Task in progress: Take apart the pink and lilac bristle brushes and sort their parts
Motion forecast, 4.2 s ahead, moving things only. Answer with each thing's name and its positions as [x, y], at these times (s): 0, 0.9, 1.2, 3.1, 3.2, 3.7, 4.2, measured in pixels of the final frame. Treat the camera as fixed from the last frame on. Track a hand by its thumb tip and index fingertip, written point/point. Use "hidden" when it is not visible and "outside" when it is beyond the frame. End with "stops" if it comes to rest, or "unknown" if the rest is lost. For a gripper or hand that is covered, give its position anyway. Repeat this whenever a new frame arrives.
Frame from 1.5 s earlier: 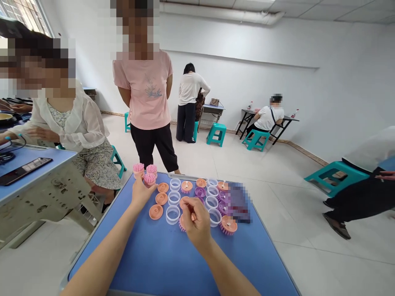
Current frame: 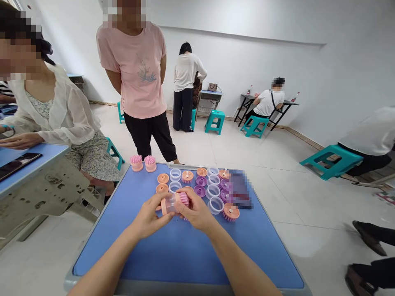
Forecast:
pink bristle brush head: [182, 201] [174, 203] [179, 203] hidden hidden [176, 211] [177, 215]
clear plastic brush body: [172, 204] [163, 203] [169, 204] [160, 214] [160, 214] [166, 210] [165, 212]
peach brush cap: [164, 206] [156, 203] [161, 204] [153, 215] [152, 215] [158, 209] [156, 212]
left hand: [171, 210]/[172, 197] [162, 197]/[165, 198] [169, 206]/[170, 199] [164, 197]/[166, 213] [163, 196]/[165, 213] [165, 201]/[166, 208] [164, 199]/[167, 208]
right hand: [175, 203]/[175, 194] [168, 222]/[172, 188] [174, 209]/[171, 196] [169, 220]/[160, 207] [172, 218]/[159, 210] [168, 217]/[169, 196] [169, 225]/[165, 200]

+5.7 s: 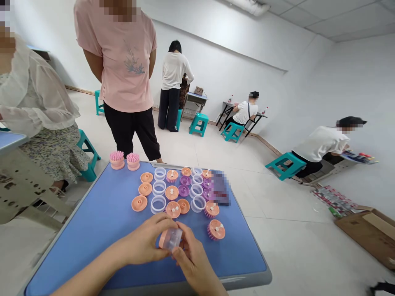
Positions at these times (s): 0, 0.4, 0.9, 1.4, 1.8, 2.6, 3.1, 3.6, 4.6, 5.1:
clear plastic brush body: [173, 239] [181, 245] [185, 245] [181, 243] [194, 236] [199, 226] stops
peach brush cap: [164, 238] [171, 242] [165, 235] [166, 239] [168, 244] [167, 246] [173, 239] [183, 229] [181, 227] [181, 227]
peach brush cap: [133, 168] [133, 168] [133, 168] [133, 168] [133, 168] [133, 168] [133, 168] [133, 168] [133, 168] [139, 174]
left hand: [166, 251]/[179, 233] [171, 262]/[182, 233] [168, 253]/[174, 235] [170, 257]/[171, 241] [169, 269]/[177, 240] [163, 268]/[174, 241] [169, 259]/[178, 232] [142, 198]/[142, 201] [132, 176]/[128, 168] [134, 162]/[136, 155]
right hand: [173, 248]/[173, 225] [183, 246]/[177, 233] [187, 258]/[186, 240] [184, 254]/[186, 235] [194, 243]/[196, 224] [204, 234]/[201, 216] [178, 252]/[171, 254] [184, 239]/[178, 235] [185, 248]/[180, 240] unknown

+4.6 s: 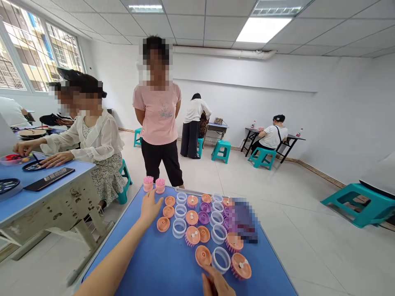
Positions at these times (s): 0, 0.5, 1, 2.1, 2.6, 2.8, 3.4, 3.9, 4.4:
pink bristle brush head: [160, 183] [163, 187] [167, 193] [210, 219] [215, 222] [213, 226] [213, 229] stops
clear plastic brush body: [160, 188] [164, 192] [170, 198] [200, 221] [205, 223] [203, 228] stops
peach brush cap: [160, 191] [165, 195] [172, 201] [193, 222] [199, 222] [196, 228] [195, 227] stops
left hand: [161, 196]/[158, 189] [163, 185]/[164, 179] [171, 198]/[172, 180] [201, 227]/[201, 213] [200, 231]/[201, 213] [198, 234]/[199, 216] [198, 231]/[198, 219] [198, 226]/[198, 217] [200, 223]/[197, 223]

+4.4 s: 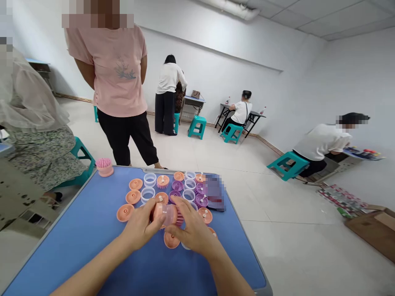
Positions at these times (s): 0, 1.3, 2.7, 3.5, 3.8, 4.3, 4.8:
pink bristle brush head: [177, 215] [211, 264] hidden [209, 286] stops
clear plastic brush body: [167, 215] [163, 200] [192, 264] [193, 265] [193, 265] [195, 274] [188, 271]
peach brush cap: [159, 215] [154, 205] [181, 259] [182, 259] [178, 248] [168, 221] [169, 220]
left hand: [164, 211]/[162, 210] [162, 204]/[160, 199] [186, 287]/[188, 248] [188, 285]/[192, 246] [185, 261]/[187, 247] [172, 224]/[177, 216] [173, 224]/[177, 213]
right hand: [166, 229]/[168, 198] [210, 272]/[218, 254] [196, 293]/[199, 246] [192, 279]/[193, 253] [199, 276]/[192, 247] [196, 282]/[195, 274] [182, 283]/[191, 280]

